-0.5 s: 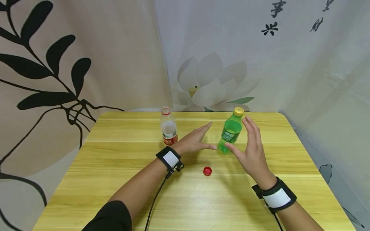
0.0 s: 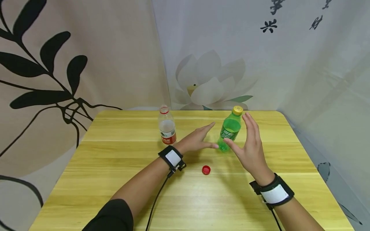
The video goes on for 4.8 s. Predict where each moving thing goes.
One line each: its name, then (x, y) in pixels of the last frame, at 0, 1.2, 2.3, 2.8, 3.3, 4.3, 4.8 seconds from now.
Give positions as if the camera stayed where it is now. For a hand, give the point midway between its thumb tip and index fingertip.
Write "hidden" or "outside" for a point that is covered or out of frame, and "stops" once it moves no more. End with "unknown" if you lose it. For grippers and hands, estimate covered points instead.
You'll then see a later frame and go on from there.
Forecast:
green Sprite bottle: (230, 132) (230, 132) (230, 130) (227, 130) (224, 131) (223, 135) (223, 137)
yellow bottle cap: (238, 110) (238, 110) (238, 112) (247, 118) (250, 123) (250, 126) (251, 127)
left hand: (213, 133) (218, 134) (224, 136) (220, 134) (215, 134) (213, 139) (214, 140)
right hand: (231, 128) (225, 123) (229, 122) (242, 122) (246, 121) (245, 124) (246, 125)

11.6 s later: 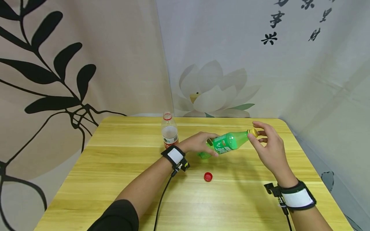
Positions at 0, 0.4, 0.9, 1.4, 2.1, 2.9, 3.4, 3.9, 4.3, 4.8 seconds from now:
yellow bottle cap: (253, 133) (253, 134) (254, 134) (255, 134) (260, 134) (257, 140) (254, 144) (252, 145) (250, 149) (249, 152)
right hand: (247, 129) (246, 132) (245, 131) (247, 131) (252, 132) (249, 139) (248, 145) (245, 145) (243, 148) (240, 152)

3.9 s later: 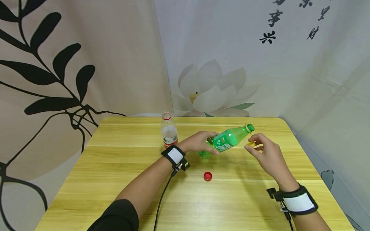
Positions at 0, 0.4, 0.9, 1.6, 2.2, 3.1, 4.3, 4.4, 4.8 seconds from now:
yellow bottle cap: (251, 144) (250, 148) (248, 152) (246, 156) (246, 160) (245, 166) (244, 170) stops
right hand: (244, 144) (242, 148) (240, 151) (238, 157) (237, 161) (237, 169) (236, 174) stops

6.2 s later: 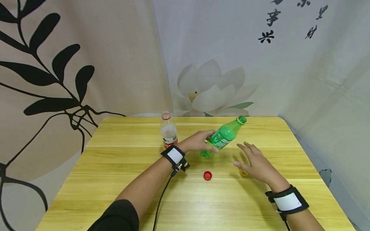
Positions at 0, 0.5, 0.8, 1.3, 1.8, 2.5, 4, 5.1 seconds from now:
green Sprite bottle: (223, 137) (221, 137) (220, 137) (218, 136) (217, 136) (217, 136) (213, 138) (212, 139)
left hand: (216, 143) (215, 142) (215, 142) (214, 142) (214, 141) (214, 141) (212, 142) (207, 141)

